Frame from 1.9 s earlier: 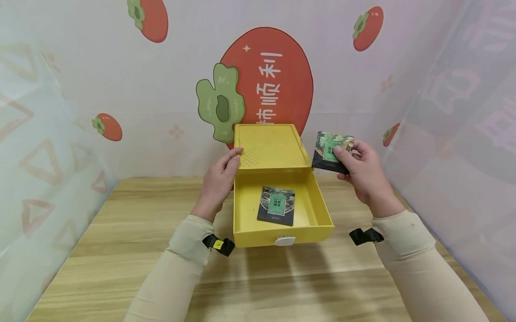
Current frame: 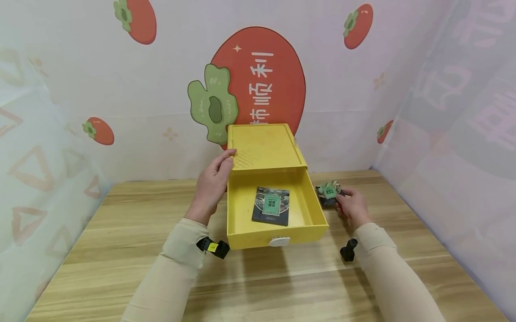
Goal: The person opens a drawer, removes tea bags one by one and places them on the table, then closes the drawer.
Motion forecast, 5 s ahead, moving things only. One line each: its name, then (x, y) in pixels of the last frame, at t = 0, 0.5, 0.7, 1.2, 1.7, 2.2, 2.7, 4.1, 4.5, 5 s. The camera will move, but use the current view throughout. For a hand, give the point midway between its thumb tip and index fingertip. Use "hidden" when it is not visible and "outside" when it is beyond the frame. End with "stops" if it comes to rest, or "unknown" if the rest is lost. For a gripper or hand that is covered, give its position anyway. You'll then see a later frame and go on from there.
right hand: (336, 194) (335, 200) (336, 203) (336, 206) (337, 206) (338, 205) (339, 202) (319, 156) (295, 178) (278, 204)

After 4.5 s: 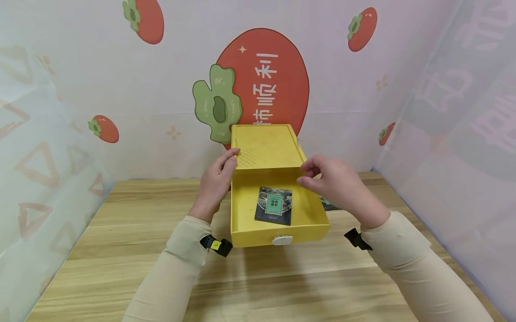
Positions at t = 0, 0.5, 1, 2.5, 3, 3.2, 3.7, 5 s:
green and black tea bag: (274, 205) (274, 205) (273, 205) (275, 204) (277, 196) (277, 191) (291, 166) (334, 140)
right hand: (298, 178) (280, 203) (275, 212) (279, 204) (279, 202) (280, 196) (290, 172) (336, 147)

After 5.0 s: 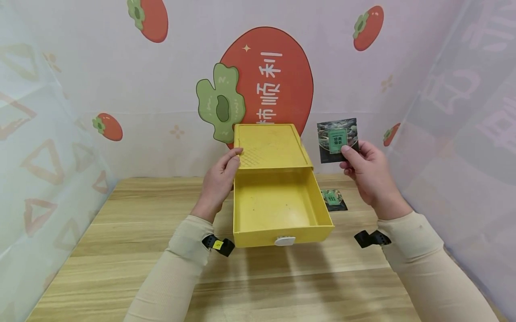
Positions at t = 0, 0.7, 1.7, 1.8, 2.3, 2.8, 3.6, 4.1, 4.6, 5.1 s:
green and black tea bag: (338, 140) (345, 158) (357, 189) (357, 191) (357, 198) stops
right hand: (340, 148) (351, 164) (363, 193) (365, 196) (368, 203) (366, 204) (367, 206) stops

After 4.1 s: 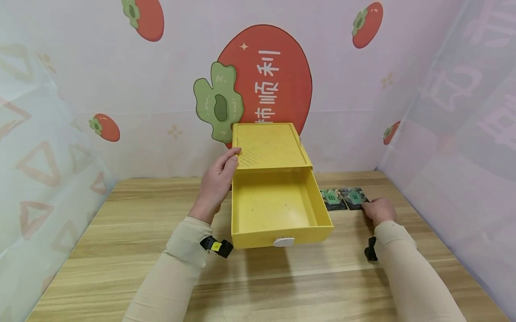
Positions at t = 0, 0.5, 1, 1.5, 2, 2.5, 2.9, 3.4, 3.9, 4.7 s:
yellow drawer with white handle: (280, 214) (280, 214) (280, 214) (280, 214) (280, 214) (280, 214) (280, 214) (280, 214) (280, 212) (278, 203)
right hand: (368, 205) (368, 206) (370, 203) (359, 179) (336, 166) (312, 192) (292, 233) (282, 243) (278, 244) (276, 227)

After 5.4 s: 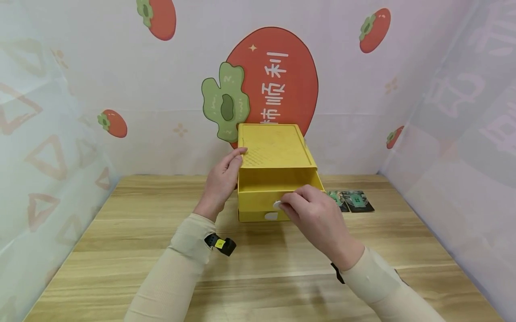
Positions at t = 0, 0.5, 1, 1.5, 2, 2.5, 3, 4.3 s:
yellow drawer with white handle: (280, 191) (279, 185) (278, 183) stops
right hand: (278, 208) (276, 196) (274, 187) (274, 183) (274, 183) (274, 182) (271, 194) (272, 217)

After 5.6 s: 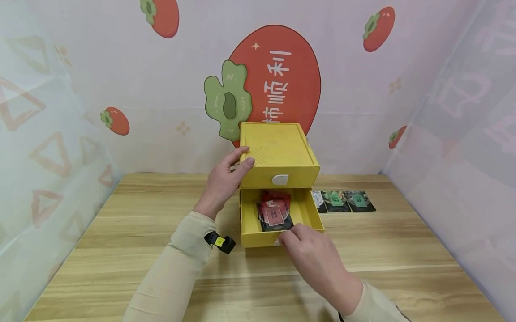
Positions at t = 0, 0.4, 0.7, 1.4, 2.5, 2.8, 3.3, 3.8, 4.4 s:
yellow drawer with white handle: (281, 223) (282, 227) (282, 230) (282, 229) (282, 229) (282, 229) (282, 229) (280, 232) (280, 233)
red and black tea bag: (274, 216) (274, 216) (274, 216) (274, 216) (273, 224) (273, 225) (271, 224) (270, 229) (272, 230)
right hand: (278, 243) (280, 251) (281, 255) (283, 233) (277, 227) (275, 229) (277, 231) (277, 254) (278, 229)

